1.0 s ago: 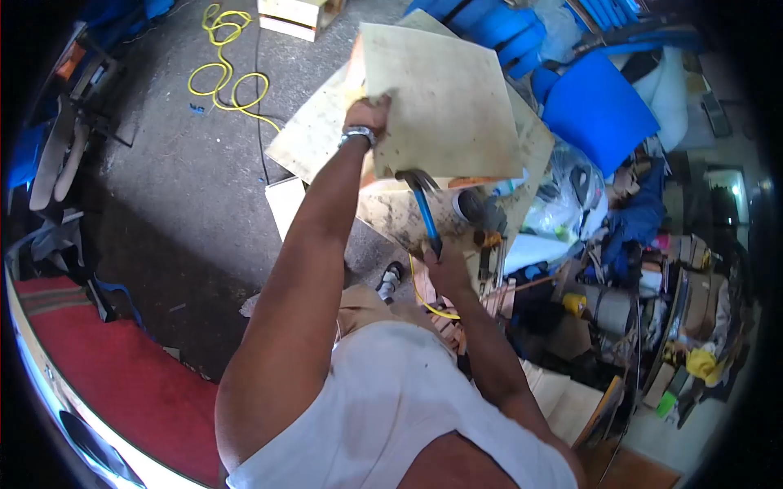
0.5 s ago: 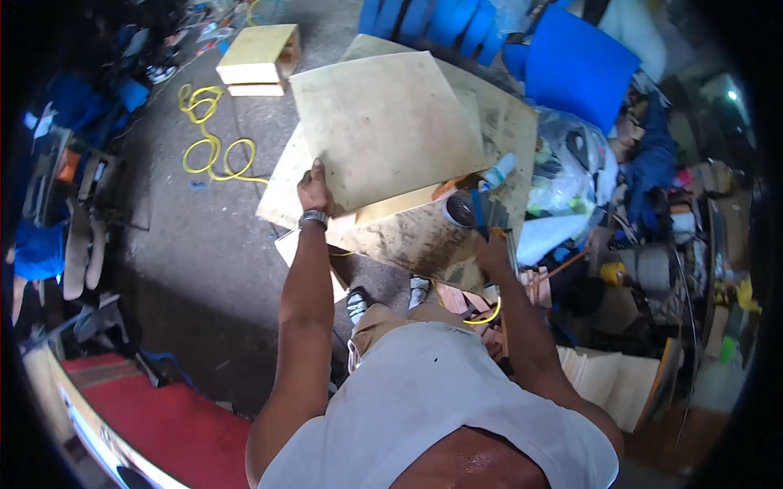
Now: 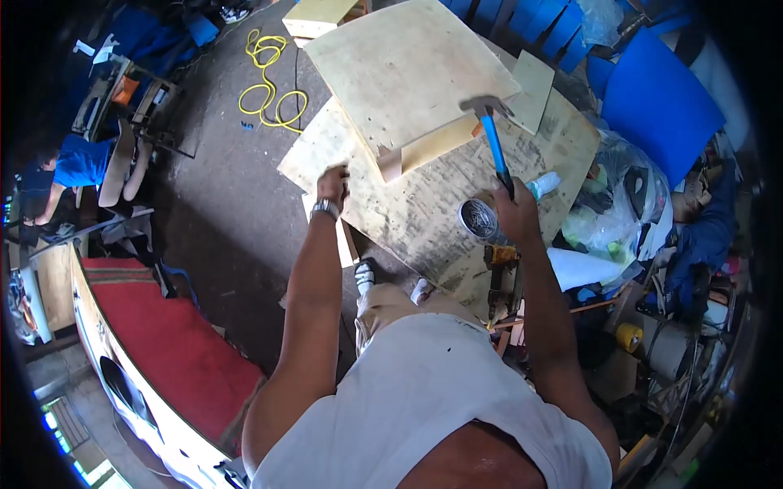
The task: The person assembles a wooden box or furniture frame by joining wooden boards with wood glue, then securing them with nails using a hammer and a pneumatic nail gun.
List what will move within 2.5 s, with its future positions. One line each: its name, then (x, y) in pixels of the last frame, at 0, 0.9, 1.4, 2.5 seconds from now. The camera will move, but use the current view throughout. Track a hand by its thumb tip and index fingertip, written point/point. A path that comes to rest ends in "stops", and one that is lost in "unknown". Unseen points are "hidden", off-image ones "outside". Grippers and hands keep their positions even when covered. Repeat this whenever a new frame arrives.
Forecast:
blue-handled claw hammer: (494, 144) (448, 253) (449, 240) (407, 191)
small metal nail: hidden (317, 180) (335, 147) (374, 149)
left hand: (339, 166)/(349, 166) (306, 169)/(320, 168) (337, 147)/(347, 148) (374, 147)/(376, 143)
right hand: (499, 178)/(501, 187) (450, 286)/(457, 286) (442, 279)/(444, 284) (401, 244)/(412, 249)

